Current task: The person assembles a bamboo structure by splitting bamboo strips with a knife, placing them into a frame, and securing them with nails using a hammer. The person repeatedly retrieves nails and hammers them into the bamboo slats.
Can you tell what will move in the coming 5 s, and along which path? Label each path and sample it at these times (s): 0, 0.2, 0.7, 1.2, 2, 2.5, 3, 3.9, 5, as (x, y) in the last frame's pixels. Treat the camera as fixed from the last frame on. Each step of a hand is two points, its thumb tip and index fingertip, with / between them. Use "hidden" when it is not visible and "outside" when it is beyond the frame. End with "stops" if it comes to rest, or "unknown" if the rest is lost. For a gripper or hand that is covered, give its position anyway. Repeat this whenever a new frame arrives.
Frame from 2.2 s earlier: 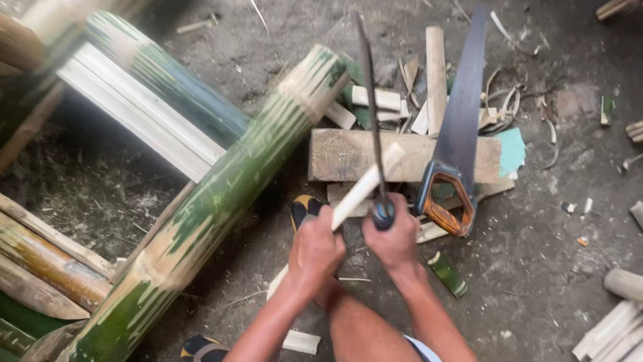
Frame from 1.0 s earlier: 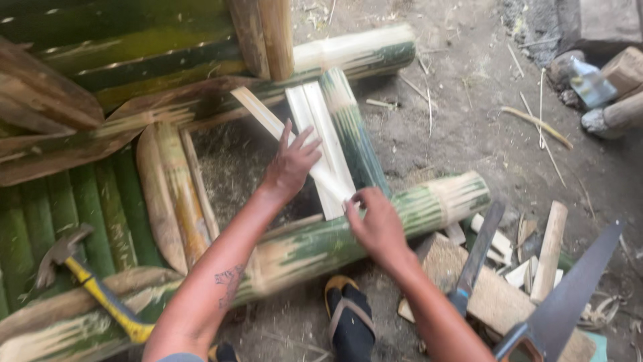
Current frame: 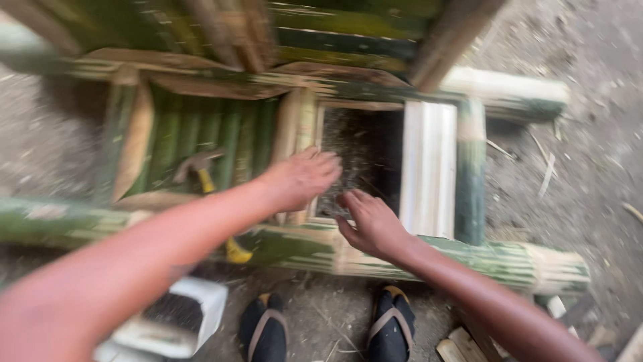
yellow and black claw hammer: (209, 189) (209, 189) (148, 250) (173, 291) (389, 169) (464, 141) (441, 131) (454, 121) (378, 157)
left hand: (313, 186)/(339, 166) (199, 203)/(203, 198) (208, 289)/(211, 289) (194, 292)/(201, 294) (335, 172)/(339, 167) (420, 108)/(419, 106) (420, 105)/(420, 104) (428, 129)/(417, 146) (313, 168)/(315, 168)
right hand: (339, 220)/(342, 203) (254, 221)/(259, 202) (197, 279)/(193, 249) (215, 315)/(226, 306) (396, 206)/(389, 213) (456, 168)/(444, 183) (438, 159)/(438, 172) (450, 158)/(445, 167) (385, 190)/(386, 201)

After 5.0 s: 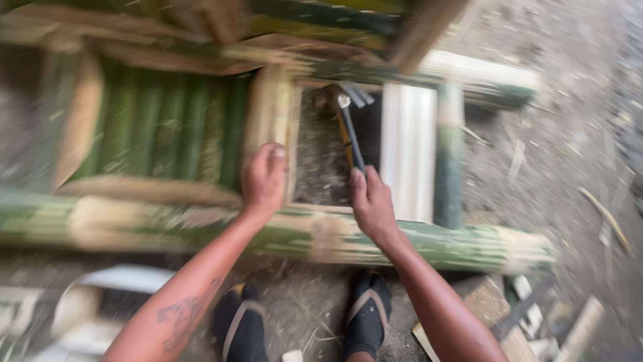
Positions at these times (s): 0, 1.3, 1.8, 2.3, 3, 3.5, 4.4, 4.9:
yellow and black claw hammer: (351, 139) (310, 213) (404, 241) (421, 259) (409, 250) (418, 255) (139, 196) (139, 196)
left hand: (281, 150)/(283, 150) (255, 233)/(257, 226) (379, 200)/(382, 199) (379, 214)/(378, 219) (357, 208)/(396, 186) (369, 212)/(395, 187) (39, 325)/(34, 311) outside
right hand: (357, 174)/(358, 186) (323, 245)/(333, 256) (408, 270)/(408, 278) (424, 291)/(418, 295) (415, 279)/(416, 284) (414, 276)/(414, 282) (98, 314)/(80, 289) outside/(29, 355)

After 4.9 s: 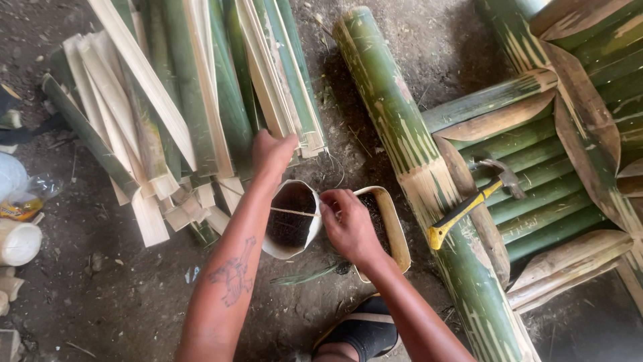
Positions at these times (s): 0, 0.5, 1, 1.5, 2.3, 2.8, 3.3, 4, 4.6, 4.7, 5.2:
pale bamboo slat: (263, 70) (468, 136) outside outside outside outside outside outside outside outside outside
left hand: (294, 139)/(266, 129) (393, 243)/(409, 236) (577, 282)/(600, 255) (578, 359)/(561, 334) outside outside outside outside outside outside outside
right hand: (322, 205)/(323, 197) (486, 242)/(504, 204) outside outside outside outside outside outside outside outside outside

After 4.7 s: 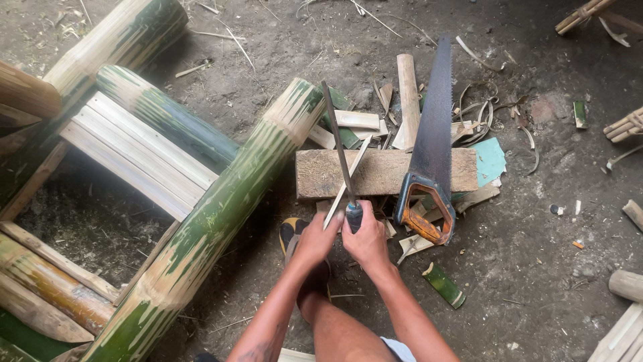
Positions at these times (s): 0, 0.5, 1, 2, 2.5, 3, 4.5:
machete knife with black handle: (341, 153) (337, 152) (333, 159) (298, 122) (246, 130) (202, 145) (202, 145)
pale bamboo slat: (344, 187) (340, 187) (339, 192) (180, 216) (132, 181) (141, 178) (122, 181)
left hand: (340, 214)/(331, 222) (321, 242)/(318, 236) (316, 245)/(316, 243) (180, 196)/(179, 203) (129, 160)/(128, 171) (130, 156)/(128, 177) outside
right hand: (344, 217)/(353, 204) (344, 210)/(355, 198) (341, 213)/(353, 199) (318, 180)/(329, 149) (299, 168)/(301, 137) (157, 203)/(144, 184) outside

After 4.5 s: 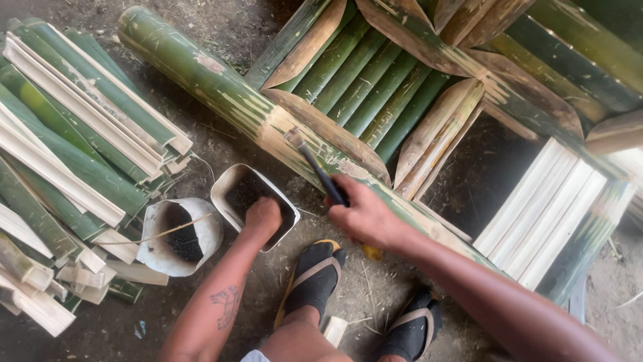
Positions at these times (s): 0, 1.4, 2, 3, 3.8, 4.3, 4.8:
yellow and black claw hammer: (328, 184) (597, 219) (600, 196) (618, 213) (580, 184) (415, 178) (311, 222)
left hand: (274, 212)/(273, 207) (552, 151)/(550, 146) (554, 153)/(549, 153) (532, 182)/(508, 186) (546, 179)/(520, 176) (342, 152)/(340, 142) (276, 217)/(279, 221)
right hand: (335, 216)/(330, 201) (562, 237)/(541, 241) (567, 217)/(551, 225) (574, 227)/(564, 229) (554, 209)/(545, 219) (416, 209)/(413, 221) (333, 245)/(344, 252)

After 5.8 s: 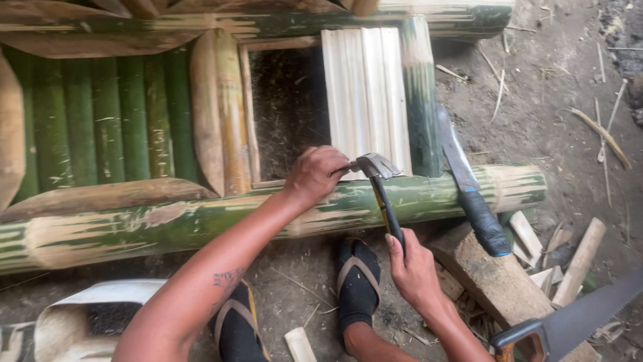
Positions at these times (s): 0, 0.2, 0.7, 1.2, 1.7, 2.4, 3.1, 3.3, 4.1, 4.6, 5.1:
yellow and black claw hammer: (385, 204) (389, 209) (394, 208) (424, 217) (381, 210) (73, 215) stops
pale bamboo slat: hidden hidden hidden hidden hidden hidden outside outside (171, 241) (312, 143) (313, 130)
left hand: (348, 168)/(349, 170) (347, 171)/(350, 176) (333, 173)/(358, 160) (323, 170)/(354, 142) (323, 169)/(353, 140) (62, 345)/(59, 329) outside outside (156, 263)/(125, 242) (314, 97)/(297, 101) (321, 103)/(314, 115)
right hand: (390, 236)/(394, 236) (396, 245)/(399, 247) (398, 249)/(397, 247) (405, 241)/(405, 239) (390, 238)/(392, 234) (141, 279)/(128, 248) outside outside (266, 190)/(250, 162) (299, 162)/(328, 136) (312, 207)/(330, 174)

